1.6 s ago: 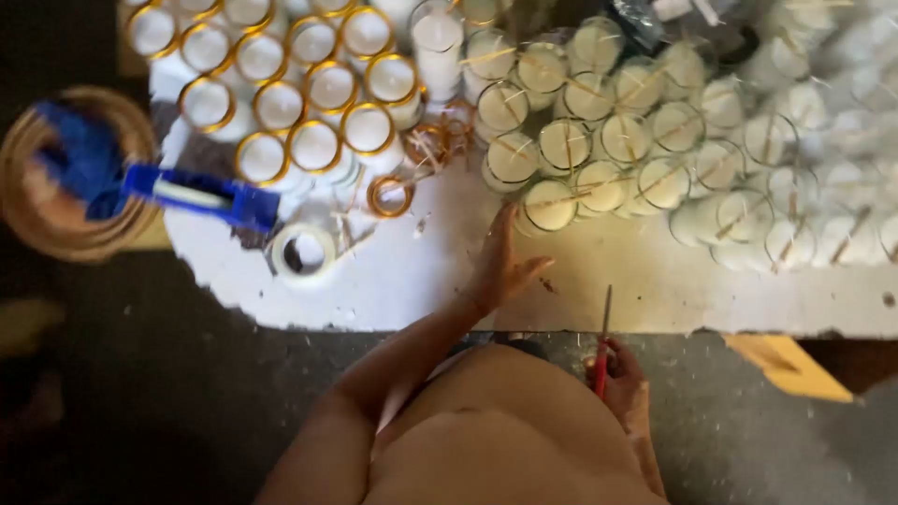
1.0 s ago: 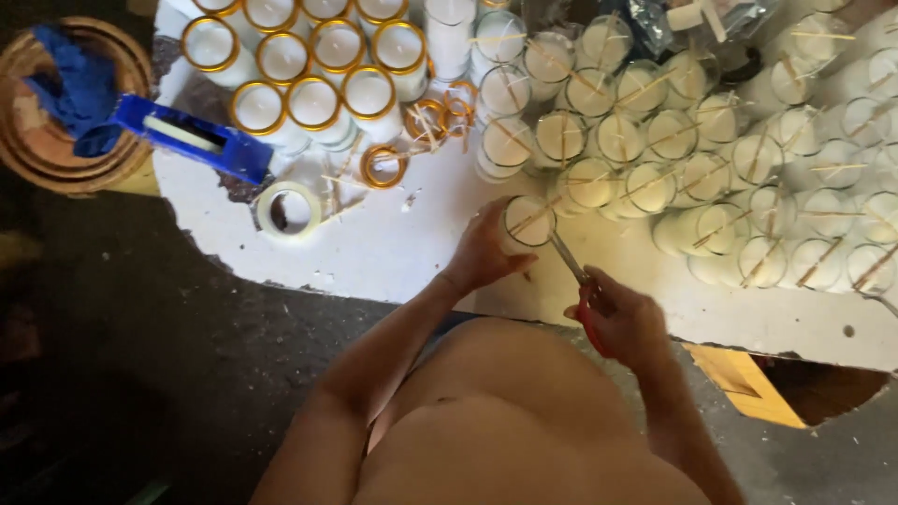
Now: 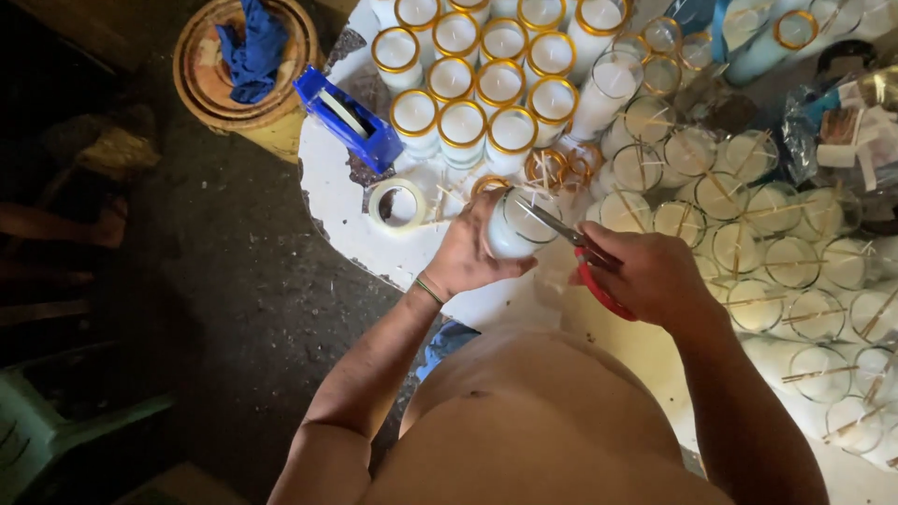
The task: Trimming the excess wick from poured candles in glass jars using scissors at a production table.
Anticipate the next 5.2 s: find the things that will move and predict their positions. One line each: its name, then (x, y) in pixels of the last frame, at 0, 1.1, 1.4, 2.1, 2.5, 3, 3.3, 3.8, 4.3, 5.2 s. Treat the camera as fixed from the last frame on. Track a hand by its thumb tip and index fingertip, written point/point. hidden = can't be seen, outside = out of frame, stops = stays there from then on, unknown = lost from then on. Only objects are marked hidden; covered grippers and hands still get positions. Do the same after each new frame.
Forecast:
red-handled scissors: (578, 245) (662, 345) (671, 351) (647, 313) (635, 286) (597, 261) (598, 254) (615, 275) (637, 318) (638, 323)
white candle in glass jar: (519, 224) (413, 232) stops
white candle in glass jar: (619, 217) (619, 217) (619, 217) (579, 252) (544, 245) (532, 228) (535, 230) (485, 264) (440, 270) (459, 255)
left hand: (536, 265)/(512, 194) (420, 271)/(391, 263) (562, 267)/(543, 209) (582, 292)/(577, 218) (542, 286)/(549, 208) (536, 271)/(522, 196) (539, 276)/(521, 200) (497, 290)/(470, 234) (452, 293)/(416, 257) (452, 208)/(456, 194)
right hand: (590, 270)/(580, 223) (646, 348)/(659, 332) (642, 357)/(672, 333) (648, 348)/(657, 303) (637, 324)/(650, 273) (594, 290)/(589, 248) (613, 283)/(598, 235) (613, 300)/(611, 262) (623, 339)/(640, 312) (627, 331)/(633, 315)

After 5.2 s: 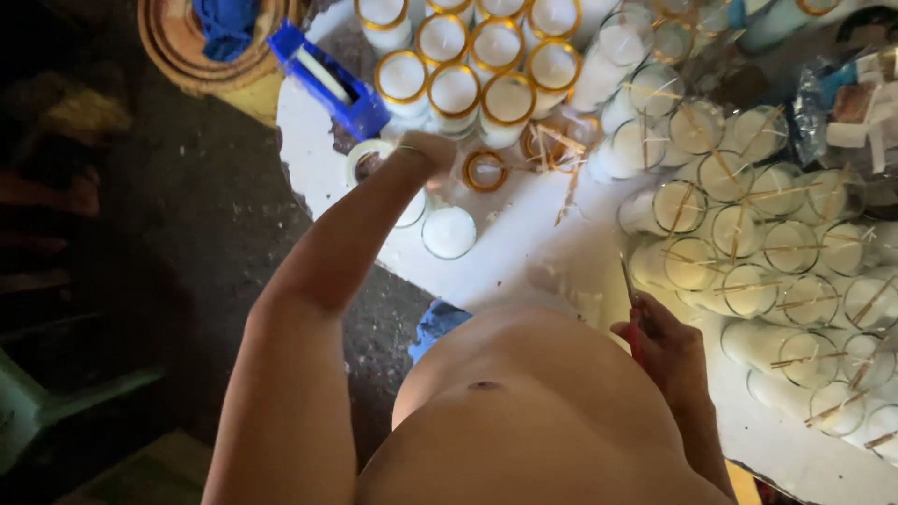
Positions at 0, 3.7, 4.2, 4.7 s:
red-handled scissors: (633, 309) (625, 337) (624, 345) (646, 348)
right hand: (622, 317)/(628, 300) (619, 339)/(624, 327) (617, 341)/(628, 326) (639, 356)/(644, 344)

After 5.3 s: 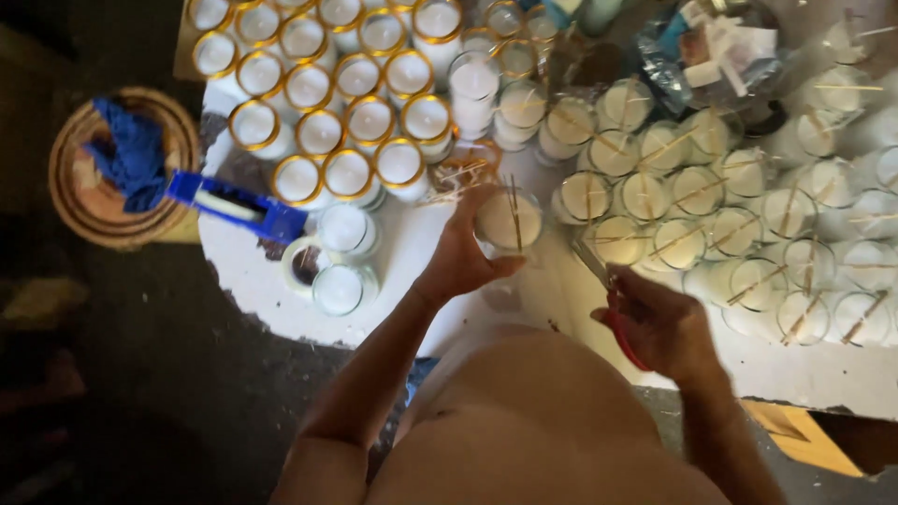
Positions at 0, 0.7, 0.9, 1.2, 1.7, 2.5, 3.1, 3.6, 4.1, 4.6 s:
red-handled scissors: (608, 285) (555, 270) (547, 270) (531, 271) (565, 293) (632, 339) (576, 291) (554, 282) (553, 285) (602, 308)
white candle in glass jar: (507, 223) (491, 247) (486, 252) (464, 264) (419, 243) (410, 220) stops
white candle in glass jar: (581, 198) (581, 198) (581, 198) (581, 198) (581, 198) (579, 200) (521, 269) (497, 267) (436, 283) (400, 269)
left hand: (519, 256)/(499, 188) (504, 293)/(474, 213) (501, 294)/(471, 213) (475, 298)/(440, 228) (442, 259)/(395, 224) (584, 239)/(573, 173) (527, 312)/(519, 232) (513, 305)/(486, 235) (456, 306)/(414, 257) (428, 281)/(368, 258)
right hand: (604, 310)/(615, 272) (561, 302)/(550, 257) (559, 295)/(542, 255) (537, 299)/(525, 259) (562, 318)/(559, 289) (611, 354)/(631, 329) (585, 318)/(574, 279) (560, 315)/(551, 274) (552, 316)/(548, 277) (591, 331)/(600, 301)

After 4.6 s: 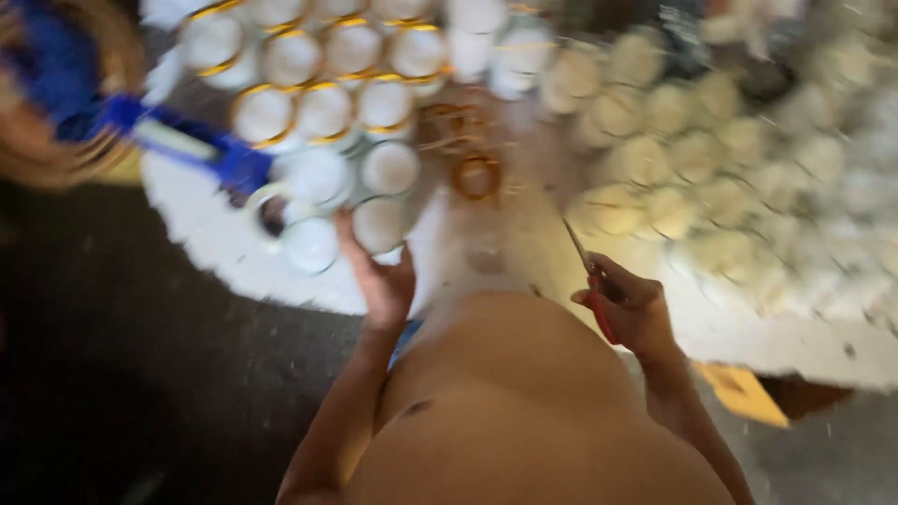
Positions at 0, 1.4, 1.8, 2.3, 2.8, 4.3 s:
red-handled scissors: (591, 275) (608, 305) (569, 275) (591, 261) (672, 298) (628, 285)
white candle in glass jar: (613, 210) (558, 265) (517, 244) (466, 263) (376, 280) (368, 286)
left hand: (411, 240)/(346, 212) (559, 304)/(552, 229) (529, 286)/(514, 211) (489, 289)/(455, 232) (373, 287)/(345, 284) (595, 299)/(554, 239)
right hand: (577, 298)/(589, 268) (610, 331)/(604, 290) (569, 306)/(568, 260) (581, 290)/(586, 253) (662, 322)/(661, 297) (630, 308)/(619, 268)

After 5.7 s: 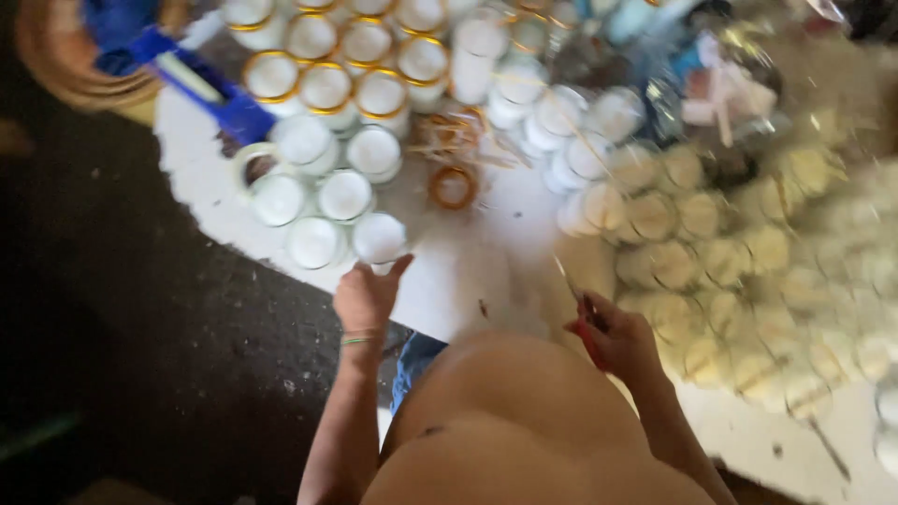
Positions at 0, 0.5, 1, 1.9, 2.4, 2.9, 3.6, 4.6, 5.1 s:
red-handled scissors: (581, 310) (626, 344) (616, 329) (561, 287) (548, 283) (577, 183) (545, 234) (585, 303) (567, 286)
white candle in glass jar: (593, 209) (597, 208) (542, 237) (503, 263) (474, 269) (366, 294) (363, 272) stops
white candle in glass jar: (581, 159) (581, 159) (581, 159) (581, 159) (581, 159) (576, 159) (550, 224) (514, 264) (497, 256)
left hand: (414, 260)/(372, 275) (591, 250)/(574, 189) (556, 270)/(531, 214) (517, 304)/(499, 239) (488, 309)/(465, 244) (400, 309)/(340, 283) (418, 313)/(349, 289) (529, 299)/(500, 233) (523, 295)/(488, 225)
right hand: (570, 326)/(577, 298) (604, 348)/(624, 328) (602, 340)/(612, 320) (559, 317)/(554, 278) (548, 303)/(540, 270) (580, 192)/(579, 167) (557, 247)/(548, 226) (585, 324)/(578, 293) (560, 312)/(563, 274)

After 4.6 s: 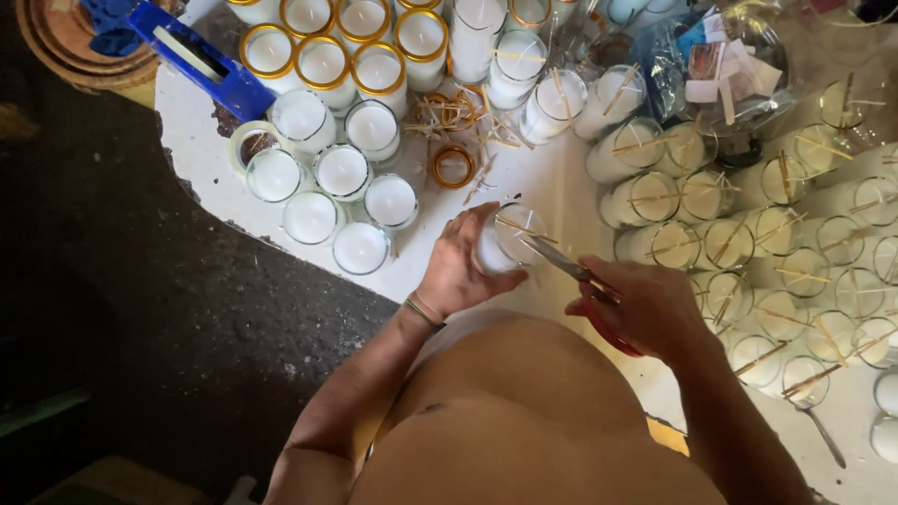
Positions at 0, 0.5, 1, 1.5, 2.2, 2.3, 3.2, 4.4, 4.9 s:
red-handled scissors: (581, 276) (563, 260) (561, 256) (560, 249) (572, 167) (566, 134) (552, 146) (556, 259) (554, 254)
white candle in glass jar: (511, 238) (493, 230) (490, 235) (478, 234) (198, 220) (216, 218) (215, 206) (235, 209) (235, 209)
white candle in glass jar: (554, 102) (554, 102) (554, 102) (554, 102) (554, 102) (552, 101) (534, 151) (497, 234) (495, 238)
left hand: (524, 272)/(496, 205) (519, 268)/(484, 197) (509, 273)/(478, 201) (498, 276)/(467, 204) (251, 215)/(169, 216) (262, 218)/(180, 214) (299, 243)/(211, 211) (512, 279)/(486, 207) (511, 282)/(484, 208)
right hand: (580, 297)/(574, 267) (556, 286)/(560, 248) (562, 277)/(552, 247) (556, 272)/(556, 238) (570, 177)/(578, 152) (565, 148)/(569, 122) (562, 157)/(553, 133) (549, 284)/(554, 253) (552, 275)/(546, 238)

